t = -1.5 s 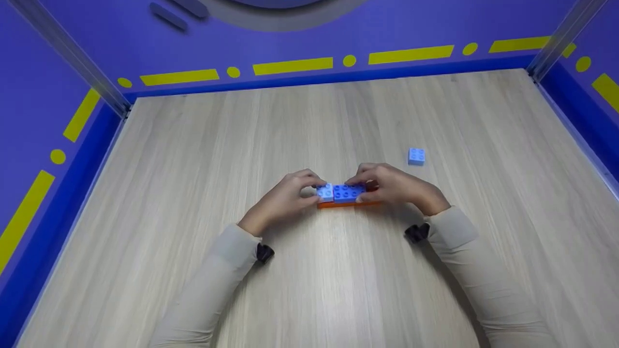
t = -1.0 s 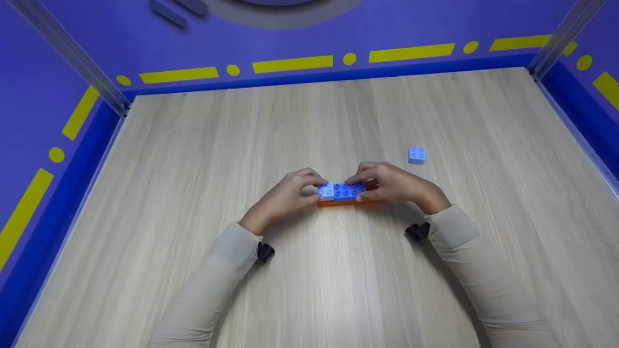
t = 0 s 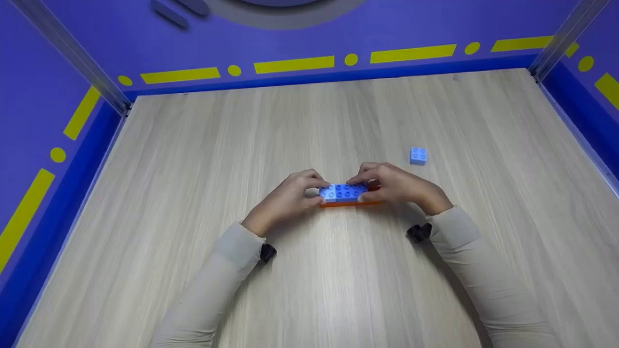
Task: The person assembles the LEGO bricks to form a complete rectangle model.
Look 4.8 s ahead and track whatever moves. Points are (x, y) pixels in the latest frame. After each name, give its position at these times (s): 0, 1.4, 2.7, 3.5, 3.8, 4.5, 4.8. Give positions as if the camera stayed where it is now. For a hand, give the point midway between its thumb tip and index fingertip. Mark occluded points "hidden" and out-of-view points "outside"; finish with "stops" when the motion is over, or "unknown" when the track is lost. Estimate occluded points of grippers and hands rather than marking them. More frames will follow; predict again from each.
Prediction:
right hand: (356, 197) (357, 196) (369, 187) (396, 170) (405, 166) (416, 162) (419, 160)

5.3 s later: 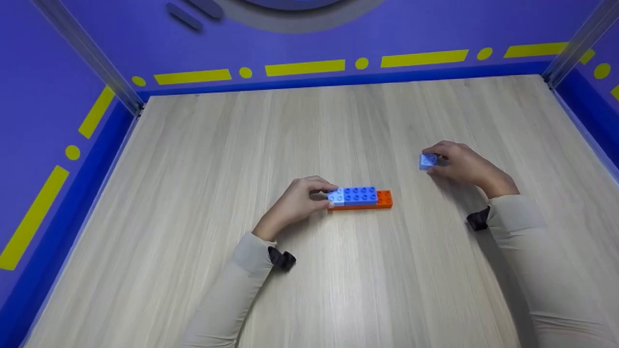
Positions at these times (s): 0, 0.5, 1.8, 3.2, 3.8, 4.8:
small light blue square LEGO brick: (427, 161) (427, 163) (411, 172) (394, 182) (388, 188) (385, 193)
right hand: (430, 166) (430, 167) (416, 174) (398, 188) (392, 193) (388, 197)

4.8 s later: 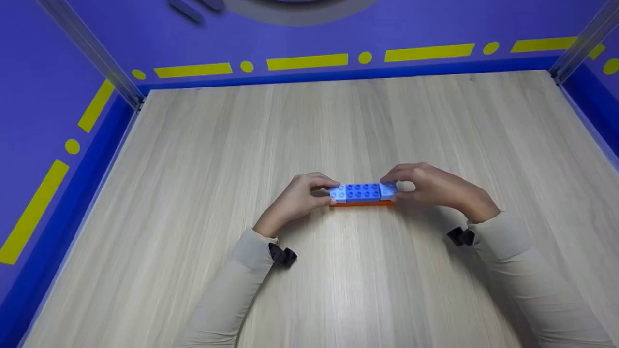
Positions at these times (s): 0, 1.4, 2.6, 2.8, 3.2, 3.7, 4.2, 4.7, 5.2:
orange and blue LEGO assembly: (363, 195) (363, 195) (362, 195) (362, 195) (363, 195) (362, 195) (362, 194) (363, 187) (364, 173)
small light blue square LEGO brick: (388, 190) (387, 191) (386, 193) (387, 193) (387, 193) (387, 192) (387, 191) (388, 182) (389, 168)
left hand: (341, 197) (340, 197) (340, 197) (340, 197) (340, 197) (341, 197) (341, 196) (340, 185) (341, 171)
right hand: (391, 194) (389, 195) (389, 197) (389, 197) (389, 197) (389, 197) (389, 196) (391, 186) (394, 170)

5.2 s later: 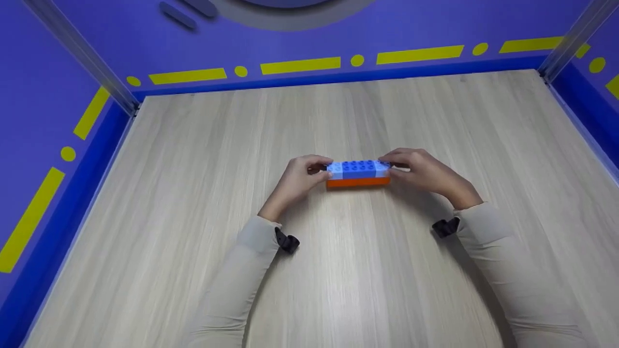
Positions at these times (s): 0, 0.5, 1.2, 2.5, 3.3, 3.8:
orange and blue LEGO assembly: (358, 174) (358, 165) (356, 162) (356, 156) stops
small light blue square LEGO brick: (382, 168) (381, 158) (380, 155) (378, 148) stops
left hand: (336, 173) (335, 163) stops
right hand: (387, 170) (384, 159) (383, 155) (384, 149) stops

